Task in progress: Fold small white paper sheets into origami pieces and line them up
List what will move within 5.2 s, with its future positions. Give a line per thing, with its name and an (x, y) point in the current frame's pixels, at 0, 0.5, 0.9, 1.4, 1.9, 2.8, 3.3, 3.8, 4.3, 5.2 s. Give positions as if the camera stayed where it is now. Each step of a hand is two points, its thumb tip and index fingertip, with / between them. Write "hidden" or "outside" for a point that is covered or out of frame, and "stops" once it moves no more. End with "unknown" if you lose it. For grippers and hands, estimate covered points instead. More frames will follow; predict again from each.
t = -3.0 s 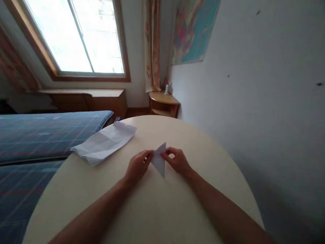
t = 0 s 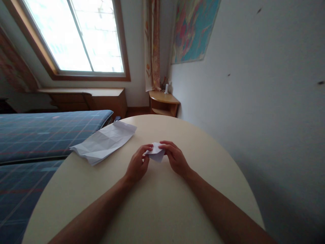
left hand: (148, 156)/(152, 151) (149, 158)/(153, 154) (153, 154)/(150, 144) (151, 152)/(149, 147) (152, 153)/(150, 154) (150, 150)/(149, 152) (148, 148)/(147, 149) (150, 149)/(149, 151) (153, 154)/(154, 156) (149, 150)/(148, 152)
right hand: (166, 149)/(158, 148) (163, 152)/(159, 152) (161, 153)/(162, 141) (159, 155)/(157, 148) (158, 155)/(158, 151) (159, 152)/(158, 153) (159, 152)/(159, 154) (162, 150)/(160, 152) (162, 149)/(161, 151) (159, 154)/(160, 149)

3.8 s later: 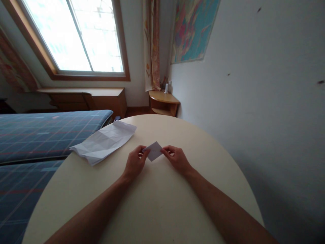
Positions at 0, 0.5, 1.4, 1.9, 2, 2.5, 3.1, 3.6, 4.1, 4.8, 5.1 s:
small white origami paper boat: (154, 151) (159, 155) (155, 150) (156, 152) (155, 151) (157, 150) (156, 149) (155, 147) (154, 145) (157, 146) (158, 145)
left hand: (149, 149)/(149, 151) (153, 153)/(154, 156) (149, 149)/(148, 152) (151, 151)/(150, 153) (150, 150)/(149, 150) (154, 155)/(154, 154) (154, 155)/(155, 154) (154, 155)/(155, 154) (151, 152)/(151, 152) (146, 148)/(147, 148) (145, 147)/(145, 147)
right hand: (161, 150)/(160, 151) (162, 149)/(161, 151) (159, 154)/(160, 149) (161, 150)/(161, 149) (161, 150)/(160, 150) (160, 153)/(159, 151) (159, 154)/(157, 153) (159, 154)/(157, 154) (163, 151)/(161, 150) (170, 144)/(168, 143) (172, 142)/(171, 142)

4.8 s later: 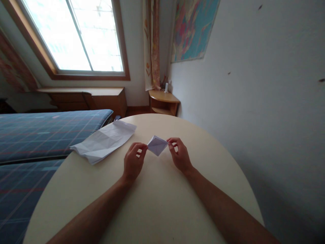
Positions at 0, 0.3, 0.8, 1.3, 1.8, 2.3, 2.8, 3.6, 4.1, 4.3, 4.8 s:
left hand: (146, 147)/(147, 148) (145, 146)/(145, 147) (143, 145)/(143, 146) (143, 145)/(142, 145) (149, 150)/(150, 151) (152, 152)/(153, 153) (152, 153)/(153, 154) (145, 150)/(147, 149) (142, 149)/(148, 147) (141, 151)/(147, 147) (148, 154)/(153, 152)
right hand: (170, 144)/(169, 142) (172, 141)/(171, 141) (176, 139)/(175, 139) (177, 139)/(176, 139) (170, 146)/(166, 138) (167, 151)/(159, 142) (167, 151)/(159, 142) (164, 152)/(161, 151) (162, 155)/(161, 149) (163, 152)/(162, 149) (162, 152)/(162, 150)

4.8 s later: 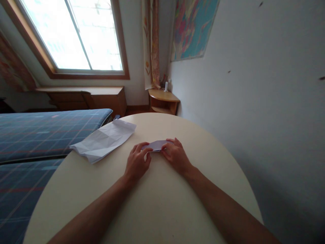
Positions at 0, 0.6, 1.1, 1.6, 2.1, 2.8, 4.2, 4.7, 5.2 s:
small white origami paper boat: (156, 146) (157, 146) (157, 148) (157, 148) (157, 148) (157, 151) (158, 150) (159, 153) (157, 158)
left hand: (148, 153)/(153, 151) (152, 153)/(152, 154) (152, 154)/(151, 156) (151, 153)/(151, 154) (150, 152)/(151, 153) (155, 156)/(153, 155) (152, 158)/(154, 158) (152, 156)/(154, 156) (148, 156)/(153, 154)
right hand: (162, 151)/(161, 149) (161, 152)/(160, 151) (160, 152)/(161, 153) (162, 151)/(162, 153) (162, 152)/(162, 152) (160, 154)/(157, 144) (161, 158)/(164, 152) (164, 152)/(162, 148) (163, 153)/(159, 153)

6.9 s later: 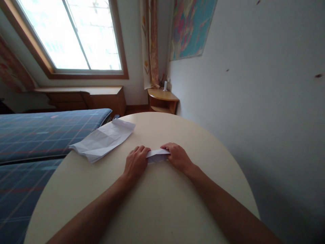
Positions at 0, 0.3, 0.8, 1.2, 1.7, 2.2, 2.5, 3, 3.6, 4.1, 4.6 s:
small white origami paper boat: (158, 155) (158, 155) (158, 155) (158, 156) (160, 152) (161, 150) (159, 149) (157, 146) (177, 123) (187, 120) (185, 119)
left hand: (145, 155)/(150, 153) (146, 155)/(150, 152) (147, 155)/(150, 153) (147, 155)/(151, 153) (151, 155)/(153, 148) (151, 154)/(152, 150) (145, 154)/(150, 148) (143, 151)/(147, 144) stops
right hand: (169, 153)/(160, 148) (169, 152)/(161, 148) (165, 152)/(159, 148) (166, 153)/(157, 148) (169, 148)/(164, 144) (171, 143)/(170, 136) (173, 145)/(171, 141) (171, 154)/(166, 149) (190, 129)/(188, 127) (197, 125)/(196, 125) (193, 124)/(192, 126)

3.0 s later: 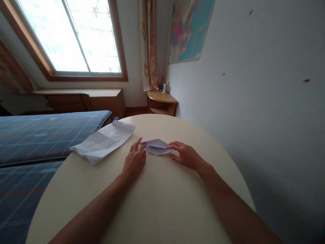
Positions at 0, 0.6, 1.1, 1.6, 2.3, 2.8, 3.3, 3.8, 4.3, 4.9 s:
small white origami paper boat: (157, 147) (177, 125) (186, 121) stops
creased white paper sheet: (104, 141) (104, 141) (104, 141) (104, 141) (104, 141) (104, 139) (105, 139) (128, 134) (150, 146) (151, 149)
left hand: (144, 152)/(147, 145) (144, 155)/(145, 146) (144, 154)/(146, 147) (144, 153)/(147, 147) (132, 149)/(132, 143) (119, 145)/(118, 148) (116, 142)/(116, 146) (139, 144)/(140, 145) (157, 160)/(158, 160) (155, 163)/(155, 152)
right hand: (171, 155)/(166, 150) (189, 130)/(187, 129) (196, 127)/(194, 126) (191, 125)/(191, 127) (180, 142)/(179, 134) (175, 149)/(173, 144) (175, 150)/(173, 144) (176, 150)/(173, 144) (178, 149)/(172, 138) (179, 146)/(174, 141)

